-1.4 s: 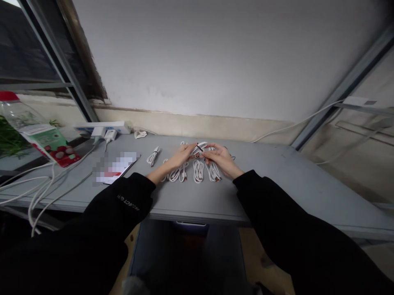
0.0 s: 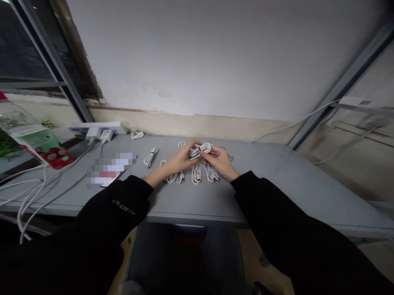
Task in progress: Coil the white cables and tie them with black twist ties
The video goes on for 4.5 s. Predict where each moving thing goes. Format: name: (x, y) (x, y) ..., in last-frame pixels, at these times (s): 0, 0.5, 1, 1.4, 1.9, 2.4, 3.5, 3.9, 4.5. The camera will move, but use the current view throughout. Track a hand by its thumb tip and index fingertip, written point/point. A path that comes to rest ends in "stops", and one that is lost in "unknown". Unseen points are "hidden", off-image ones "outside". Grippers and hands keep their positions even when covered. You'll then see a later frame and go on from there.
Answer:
coiled white cable: (200, 150) (198, 149) (198, 149) (196, 147) (193, 143) (194, 144) (196, 148) (195, 146) (194, 143)
left hand: (202, 160)/(203, 146) (200, 152)/(204, 152) (200, 152)/(203, 152) (196, 152)/(201, 143) (193, 148)/(199, 140) (192, 148)/(198, 139) (197, 152)/(200, 148) (194, 150)/(197, 145) (193, 147)/(196, 142)

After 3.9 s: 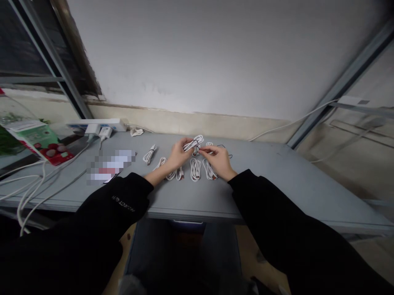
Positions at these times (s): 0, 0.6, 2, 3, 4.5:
coiled white cable: (194, 143) (193, 141) (198, 145) (198, 146) (201, 153)
left hand: (193, 147)/(196, 143) (193, 145)/(195, 140) (195, 150)/(199, 143) (198, 150)/(199, 150) (197, 153)/(206, 140)
right hand: (198, 150)/(198, 150) (198, 150)/(198, 154) (199, 148)/(200, 149) (201, 151)/(202, 155) (204, 146)/(207, 152)

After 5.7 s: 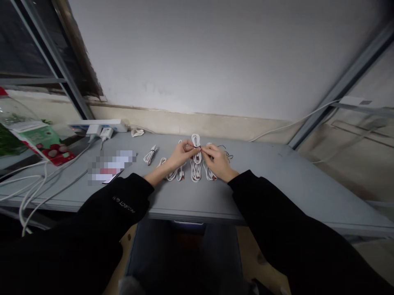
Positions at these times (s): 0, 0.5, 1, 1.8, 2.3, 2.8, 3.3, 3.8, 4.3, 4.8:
coiled white cable: (196, 147) (190, 142) (182, 143) (171, 143) hidden hidden hidden (172, 148) stops
coiled white cable: (181, 144) (181, 144) (181, 144) (181, 144) (182, 147) (182, 143) (179, 135) (206, 136) (204, 148) (200, 152)
black twist tie: (198, 147) (190, 142) hidden hidden hidden hidden hidden (171, 148) stops
left hand: (202, 148)/(195, 148) (194, 143)/(187, 143) unknown
right hand: (202, 151)/(196, 150) (201, 155)/(195, 148) (206, 151)/(201, 147) (205, 152)/(201, 149) (206, 152)/(201, 149) (206, 152)/(201, 149) (206, 152)/(201, 149) (204, 148)/(202, 139) (199, 154)/(197, 153) (201, 157)/(201, 145)

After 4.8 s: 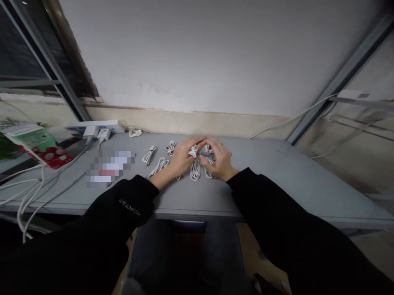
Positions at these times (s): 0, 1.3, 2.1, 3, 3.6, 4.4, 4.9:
coiled white cable: (195, 151) (198, 150) (193, 140) (192, 139) (192, 138) (199, 150) (198, 145)
black twist tie: hidden hidden (221, 143) (220, 145) (225, 137) (202, 144) (199, 145)
right hand: (199, 155)/(200, 143) (196, 154)/(191, 147) (222, 143)/(220, 142) (221, 148)/(220, 150) (222, 134)/(220, 135) (203, 147)/(200, 146) (202, 151)/(202, 145)

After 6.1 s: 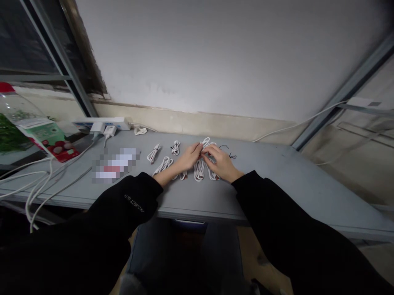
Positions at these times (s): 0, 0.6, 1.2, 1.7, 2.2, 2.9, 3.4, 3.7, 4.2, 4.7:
coiled white cable: (204, 146) (203, 145) (205, 143) (206, 141) (209, 139) (213, 143) (211, 149) (213, 148) (213, 151) (213, 151)
black twist tie: (203, 147) (204, 147) (203, 142) (202, 141) (206, 138) (205, 141) (208, 144) stops
left hand: (203, 143)/(202, 152) (204, 139)/(202, 151) (206, 144)/(205, 149) (204, 142)/(205, 149) (206, 143)/(209, 150) (209, 148)/(212, 150) (209, 148)/(210, 147) (205, 147)/(208, 146) (209, 150)/(207, 150) (206, 149)/(205, 150)
right hand: (203, 155)/(201, 156) (205, 149)/(205, 151) (205, 148)/(203, 148) (206, 146)/(205, 146) (207, 145)/(206, 144) (208, 143)/(207, 145) (209, 143)/(207, 148) (211, 141)/(210, 149) (208, 145)/(210, 150) (209, 144)/(208, 149)

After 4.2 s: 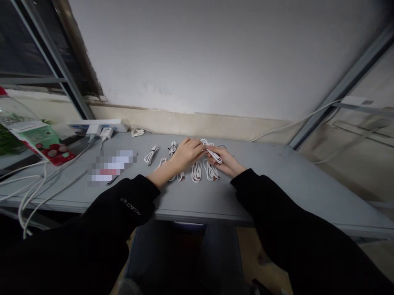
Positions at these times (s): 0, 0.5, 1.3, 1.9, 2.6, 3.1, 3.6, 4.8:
coiled white cable: (211, 152) (210, 152) (210, 155) (213, 158) stops
left hand: (207, 151)/(204, 150) (203, 150)/(203, 150) (207, 156)/(206, 156) (210, 160)/(208, 157) (210, 158)/(206, 160) (209, 156)/(204, 157) (211, 156)/(203, 154) (205, 155)/(203, 156)
right hand: (205, 146)/(207, 150) (206, 145)/(206, 150) (204, 148)/(206, 155) (204, 148)/(214, 158) (203, 148)/(216, 161) (204, 149)/(208, 156) (204, 148)/(208, 156) (204, 147)/(212, 157)

